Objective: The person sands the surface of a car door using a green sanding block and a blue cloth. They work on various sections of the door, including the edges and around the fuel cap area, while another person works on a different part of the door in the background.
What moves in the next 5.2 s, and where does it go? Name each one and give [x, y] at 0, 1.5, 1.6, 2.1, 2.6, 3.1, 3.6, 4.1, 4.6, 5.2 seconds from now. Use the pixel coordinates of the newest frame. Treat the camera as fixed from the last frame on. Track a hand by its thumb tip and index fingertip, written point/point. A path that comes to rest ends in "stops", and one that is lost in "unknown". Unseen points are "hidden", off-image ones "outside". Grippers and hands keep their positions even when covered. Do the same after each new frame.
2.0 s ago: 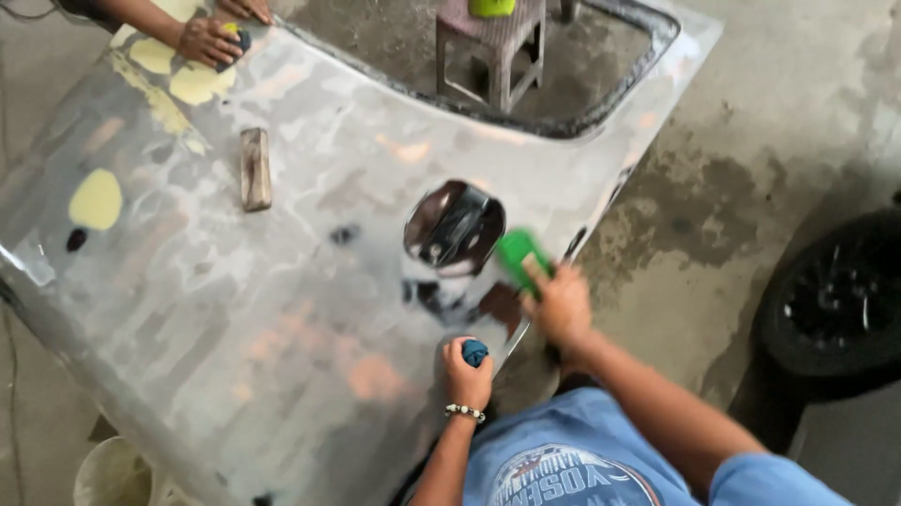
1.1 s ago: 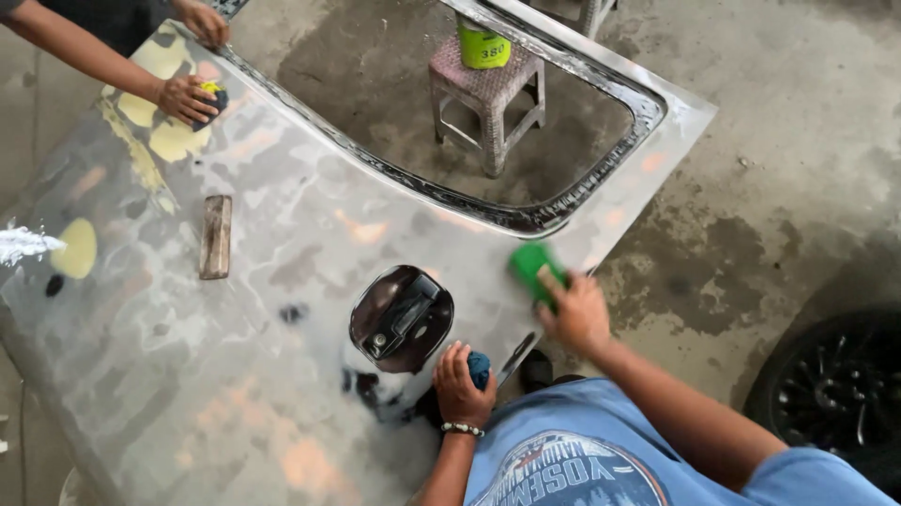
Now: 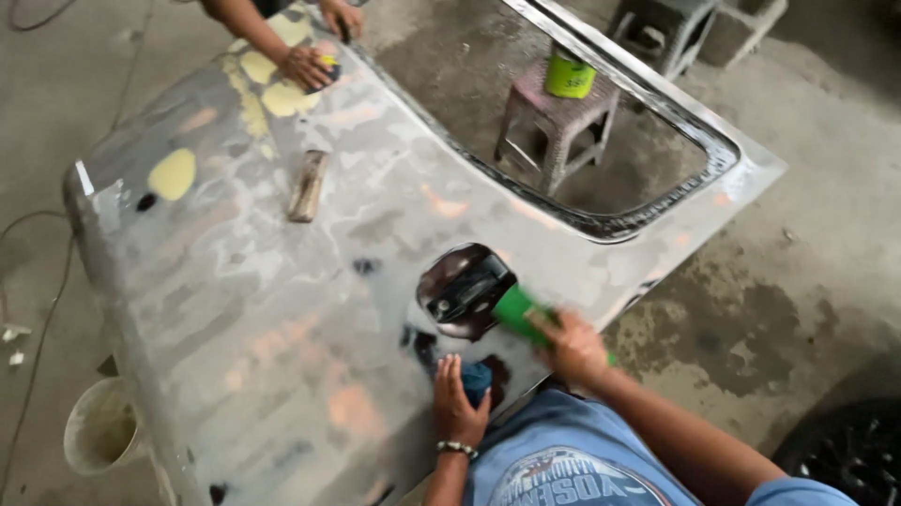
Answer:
green sanding block: [531, 318] [536, 328] [538, 329] [540, 333] [524, 350] [532, 340] [535, 342] [546, 332] [540, 344] [546, 355]
blue cloth: [476, 381] [468, 378] [466, 381] [465, 382] [466, 382] [470, 378] [471, 379] [470, 382] [471, 378] [492, 372]
left hand: [485, 386]/[456, 353] [475, 394]/[450, 356] [474, 393]/[449, 357] [474, 394]/[447, 359] [474, 394]/[449, 358] [476, 392]/[451, 356] [477, 392]/[452, 356] [477, 393]/[451, 357] [479, 392]/[453, 356] [500, 384]/[476, 348]
right hand: [541, 345]/[532, 310] [528, 365]/[542, 317] [528, 364]/[551, 320] [524, 377]/[548, 331] [510, 399]/[535, 347] [527, 381]/[541, 338] [535, 380]/[544, 339] [539, 369]/[556, 330] [543, 385]/[550, 345] [557, 397]/[554, 349]

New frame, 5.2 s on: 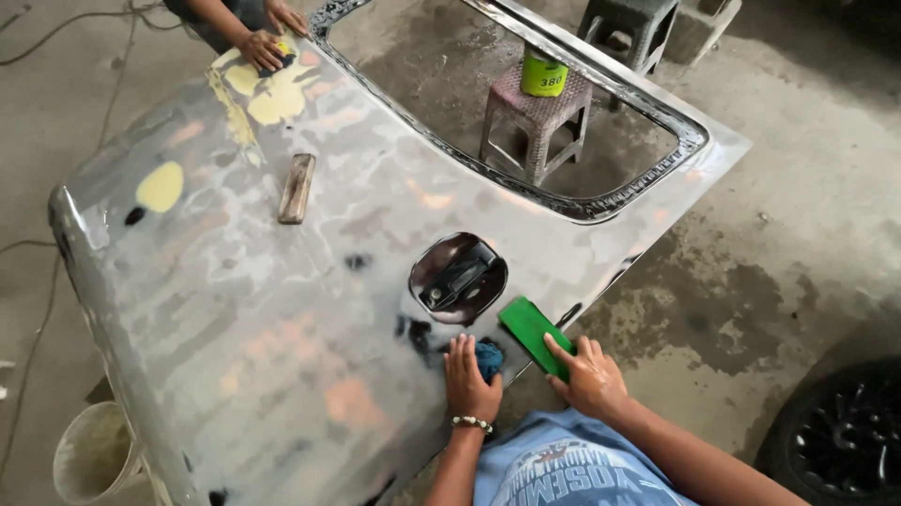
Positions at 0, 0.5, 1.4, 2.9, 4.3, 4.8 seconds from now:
green sanding block: [538, 337] [551, 288] [551, 274] [577, 238] [595, 257] [582, 275]
blue cloth: [487, 358] [529, 328] [529, 323] [522, 314] [533, 302] [534, 301]
left hand: [496, 371]/[469, 335] [541, 343]/[511, 305] [541, 333]/[506, 300] [535, 324]/[506, 293] [543, 312]/[520, 278] [545, 310]/[520, 278]
right hand: [551, 377]/[545, 330] [570, 322]/[556, 279] [577, 303]/[554, 265] [586, 280]/[584, 239] [609, 291]/[610, 251] [603, 316]/[588, 269]

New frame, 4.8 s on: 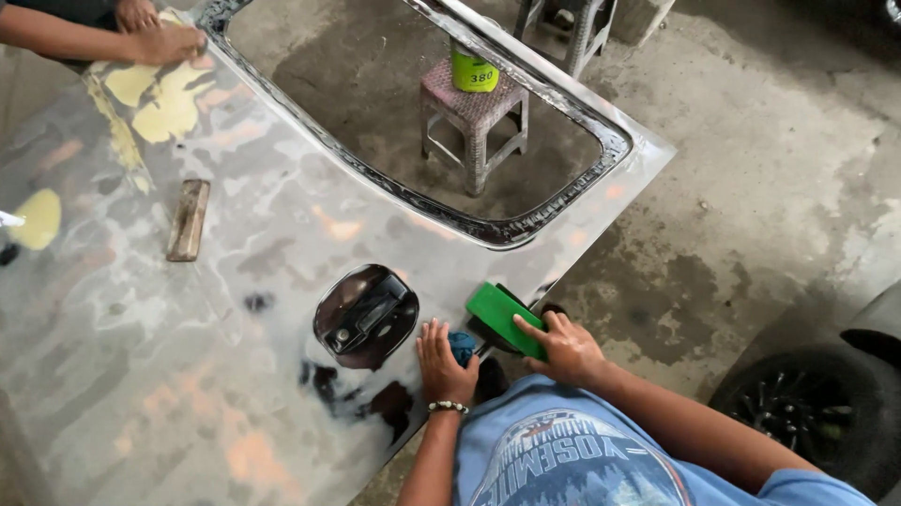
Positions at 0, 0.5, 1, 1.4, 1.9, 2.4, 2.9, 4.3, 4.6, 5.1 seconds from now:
green sanding block: [508, 320] [523, 311] [544, 279] [557, 265] [595, 218] [620, 189] [636, 173] [626, 187] [578, 237] [564, 239]
blue cloth: [460, 347] [464, 348] [482, 332] [514, 308] [548, 279] [556, 279] [557, 273] [546, 282] [522, 298] [501, 295]
left hand: [473, 355]/[445, 323] [475, 353]/[447, 321] [490, 341]/[469, 306] [515, 316]/[502, 282] [549, 288]/[539, 257] [559, 294]/[542, 250] [565, 286]/[543, 248] [550, 294]/[538, 258] [522, 312]/[509, 274] [502, 312]/[491, 278]
right hand: [528, 364]/[514, 315] [537, 355]/[524, 308] [556, 324]/[545, 277] [575, 303]/[559, 254] [607, 254]/[604, 217] [621, 231]/[619, 193] [626, 206]/[640, 170] [618, 221]/[629, 184] [598, 271]/[584, 233] [576, 277]/[583, 243]

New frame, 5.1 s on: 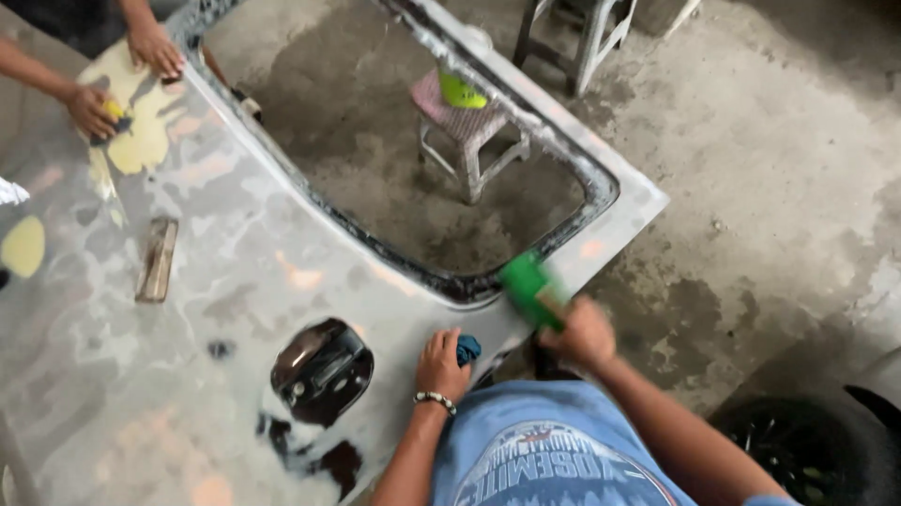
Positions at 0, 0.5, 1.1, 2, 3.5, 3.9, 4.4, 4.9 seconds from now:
green sanding block: [536, 292] [567, 290] [496, 352] [515, 330] [511, 340] [492, 336] [430, 375] [408, 377]
blue cloth: [467, 349] [457, 364] [457, 367] [464, 370] [450, 403] [414, 421] [407, 437] [398, 425]
left hand: [467, 366]/[457, 331] [457, 376]/[448, 342] [459, 382]/[443, 345] [469, 387]/[448, 352] [453, 420]/[435, 391] [416, 438]/[398, 408] [419, 443]/[388, 405] [401, 440]/[381, 410]
right hand: [545, 335]/[556, 298] [549, 334]/[559, 290] [519, 387]/[507, 338] [518, 372]/[515, 325] [514, 388]/[502, 348] [492, 384]/[491, 339] [440, 409]/[428, 366] [427, 412]/[407, 372]

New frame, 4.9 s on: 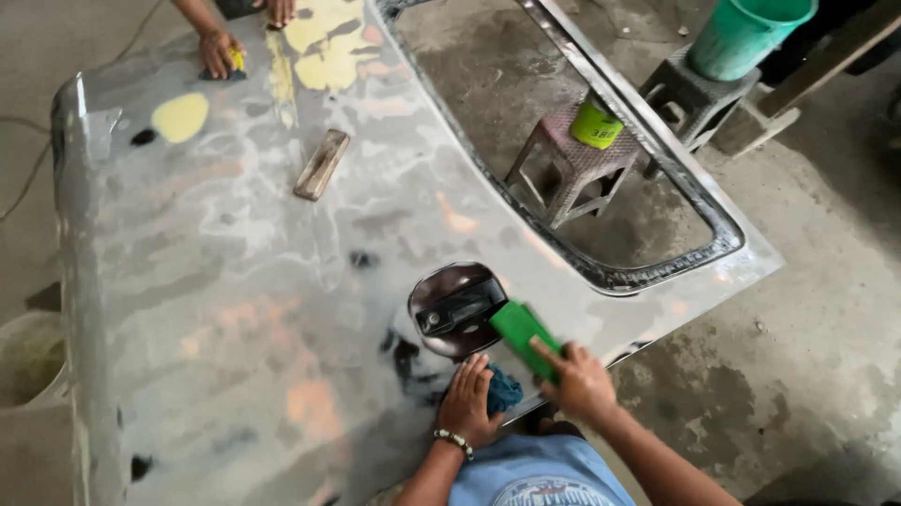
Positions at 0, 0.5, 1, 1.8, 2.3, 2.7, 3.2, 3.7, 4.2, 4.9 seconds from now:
green sanding block: [529, 342] [545, 332] [580, 325] [569, 334] [559, 343] [563, 344] [527, 368] [533, 357] [572, 330] [530, 353]
right hand: [540, 382]/[532, 335] [547, 378]/[545, 333] [562, 365]/[572, 326] [557, 379]/[563, 337] [554, 387]/[560, 343] [555, 385]/[563, 342] [546, 409]/[538, 362] [541, 402]/[536, 354] [555, 373]/[564, 333] [533, 401]/[532, 353]

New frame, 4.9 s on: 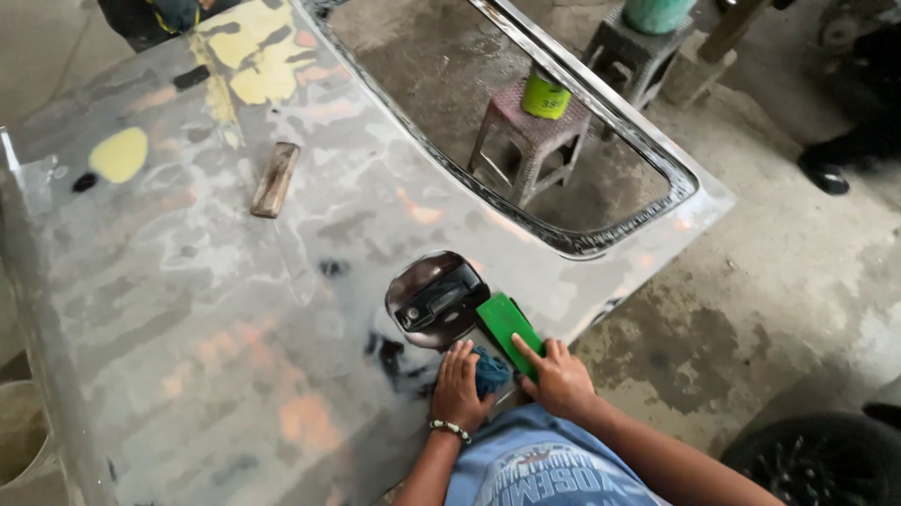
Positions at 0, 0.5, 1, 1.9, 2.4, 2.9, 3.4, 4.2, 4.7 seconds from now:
green sanding block: [512, 335] [518, 333] [512, 306] [518, 320] [529, 320] [520, 318] [532, 291] [538, 276] [535, 291]
blue cloth: [490, 371] [490, 375] [491, 375] [491, 374] [493, 372] [502, 360] [510, 354] stops
left hand: [491, 387]/[477, 354] [494, 394]/[478, 359] [495, 393]/[478, 359] [494, 387]/[479, 356] [499, 386]/[480, 355] [505, 372]/[491, 342] [515, 367]/[496, 337] stops
right hand: [522, 381]/[514, 335] [523, 378]/[519, 332] [504, 327]/[518, 289] [502, 347]/[521, 300] [517, 342]/[527, 294] [514, 344]/[517, 298] [531, 317]/[520, 275] [524, 291]/[527, 261] [520, 306]/[518, 276]

